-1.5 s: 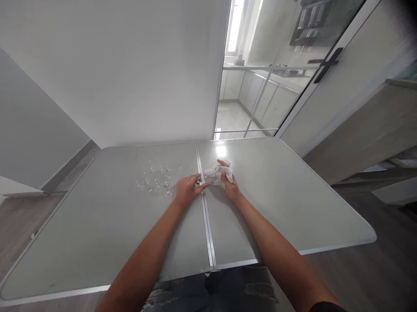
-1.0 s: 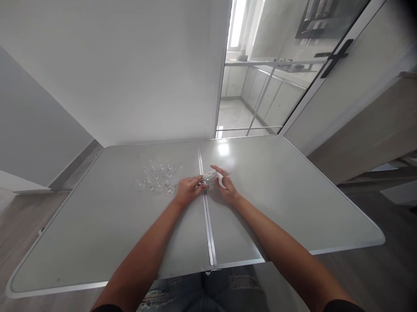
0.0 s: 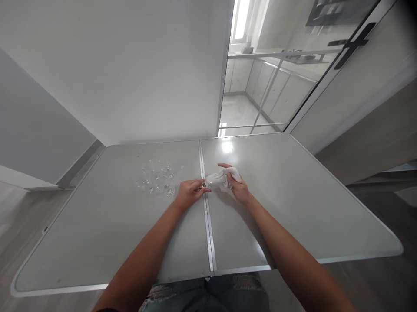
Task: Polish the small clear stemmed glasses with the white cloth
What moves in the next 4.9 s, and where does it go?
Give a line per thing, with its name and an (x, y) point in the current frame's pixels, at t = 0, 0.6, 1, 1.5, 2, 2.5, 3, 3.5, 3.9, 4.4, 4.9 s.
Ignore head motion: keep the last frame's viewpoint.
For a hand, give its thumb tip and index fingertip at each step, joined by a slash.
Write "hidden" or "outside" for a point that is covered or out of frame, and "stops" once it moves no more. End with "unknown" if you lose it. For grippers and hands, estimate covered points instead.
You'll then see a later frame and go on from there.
white cloth: (224, 178) (221, 181) (225, 180) (224, 178) (223, 178) (223, 177) (222, 177) (224, 177) (227, 176) (230, 173) (239, 166)
small clear stemmed glass: (211, 181) (211, 182) (212, 183) (212, 182) (211, 181) (211, 182) (210, 182) (210, 181) (212, 179) (212, 179) (208, 173)
right hand: (227, 174)/(218, 166) (220, 181)/(216, 166) (228, 174)/(220, 172) (224, 176)/(216, 172) (223, 175)/(215, 173) (224, 174)/(217, 172) (223, 175)/(217, 175) (227, 173)/(220, 171) (228, 173)/(222, 171) (229, 173)/(224, 168) (243, 164)/(245, 155)

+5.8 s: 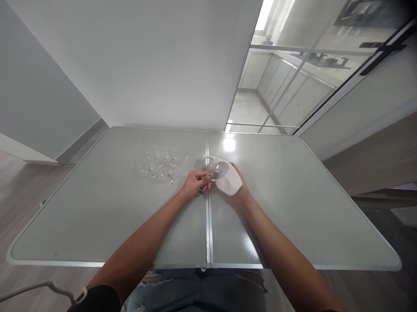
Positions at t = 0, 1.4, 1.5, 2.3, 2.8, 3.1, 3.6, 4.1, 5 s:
white cloth: hidden (221, 172) (223, 172) (227, 175) (226, 174) (223, 173) (221, 172) (214, 197) (213, 198)
small clear stemmed glass: (216, 172) (223, 178) (222, 178) (226, 181) (225, 177) (226, 177) (223, 174) (214, 180) (209, 174)
left hand: (210, 176)/(214, 180) (221, 185)/(213, 191) (219, 184)/(211, 189) (223, 185)/(217, 194) (222, 185)/(213, 191) (221, 184)/(218, 197) (210, 182)/(217, 183) (206, 173)/(214, 167) (201, 172)/(209, 165)

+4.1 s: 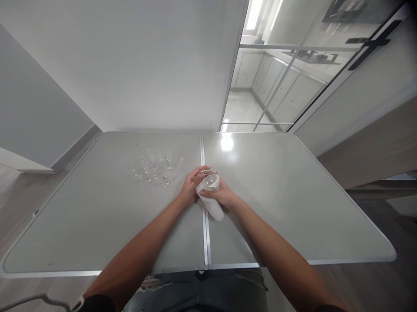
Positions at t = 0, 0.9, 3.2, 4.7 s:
small clear stemmed glass: (210, 181) (204, 175) stops
right hand: (202, 193)/(201, 182) (210, 185)/(208, 186) (209, 184)/(208, 184) (208, 189)/(206, 181)

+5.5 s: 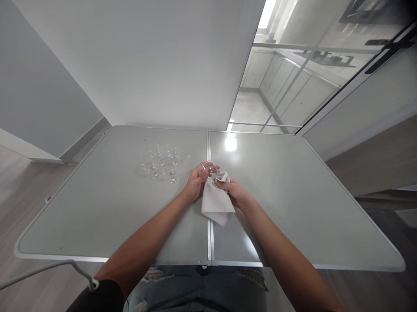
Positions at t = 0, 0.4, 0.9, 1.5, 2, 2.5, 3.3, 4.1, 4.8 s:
white cloth: (216, 199) (210, 194) (226, 171) (219, 172) (222, 172) (224, 172) (222, 171) (220, 173) (218, 174)
small clear stemmed glass: (210, 172) (209, 172) (198, 166) (200, 175) (199, 175) (195, 173) (198, 176) (197, 176) (194, 174)
left hand: (208, 171)/(213, 165) (206, 170)/(209, 162) (195, 164)/(194, 156) (216, 174)/(213, 173) (212, 172)/(210, 171) (210, 170)/(208, 169) (213, 173)/(211, 172) (213, 173)/(210, 172) (209, 169)/(207, 169)
right hand: (214, 181)/(212, 180) (212, 184)/(212, 183) (230, 167)/(228, 165) (224, 169)/(214, 166) (218, 178)/(217, 168) (217, 184)/(214, 173) (217, 185)/(217, 177) (214, 186)/(212, 172) (212, 188)/(211, 173)

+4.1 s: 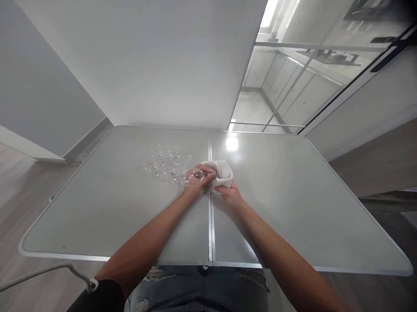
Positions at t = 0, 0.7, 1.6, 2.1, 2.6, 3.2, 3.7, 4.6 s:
white cloth: (222, 173) (220, 174) (223, 172) (228, 176) (230, 188) (220, 181) (247, 173) (244, 167)
small clear stemmed glass: (199, 176) (195, 174) (198, 175) (196, 175) (204, 170) (216, 178) (256, 164) (244, 164)
left hand: (214, 173)/(211, 172) (211, 169)/(208, 169) (214, 171)/(211, 171) (213, 171)/(210, 171) (214, 171)/(211, 174) (217, 178)/(218, 176) (219, 178)/(217, 176) (214, 178)/(213, 181)
right hand: (215, 186)/(214, 172) (213, 188)/(212, 173) (215, 187)/(214, 171) (229, 171)/(225, 168) (227, 180)/(222, 168) (222, 182)/(216, 178) (248, 164)/(244, 165) (244, 167)/(244, 167)

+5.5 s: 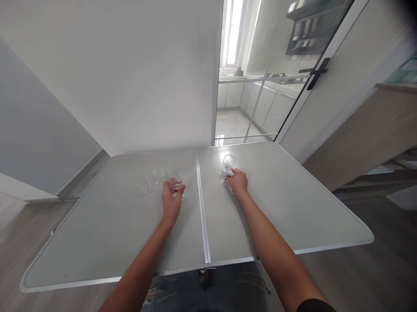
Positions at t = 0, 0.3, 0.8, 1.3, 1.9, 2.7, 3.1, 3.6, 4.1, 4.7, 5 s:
white cloth: (229, 176) (229, 177) (243, 169) (207, 188) (215, 180) (206, 192) (210, 182) (208, 184) (205, 184) (205, 185) (208, 182)
small clear stemmed glass: (229, 166) (228, 166) (220, 168) stops
small clear stemmed glass: (175, 186) (188, 187) (189, 186) (188, 186) (184, 183) (203, 192) (203, 185) (198, 186) stops
left hand: (182, 183)/(177, 179) (186, 180)/(193, 177) (190, 182)/(193, 178) (196, 185)/(192, 181) (188, 182)/(188, 176) (201, 198)/(199, 184) (202, 192)/(198, 183) (197, 188)/(198, 182) (191, 183)/(194, 178) stops
right hand: (228, 175)/(228, 175) (228, 174)/(228, 175) (239, 167)/(238, 168) (214, 174)/(207, 171) (220, 173)/(220, 173) (205, 200)/(199, 185) (205, 185)/(206, 172) (206, 182)/(207, 171) (204, 186)/(202, 172) (204, 183)/(204, 170) (208, 182)/(210, 168)

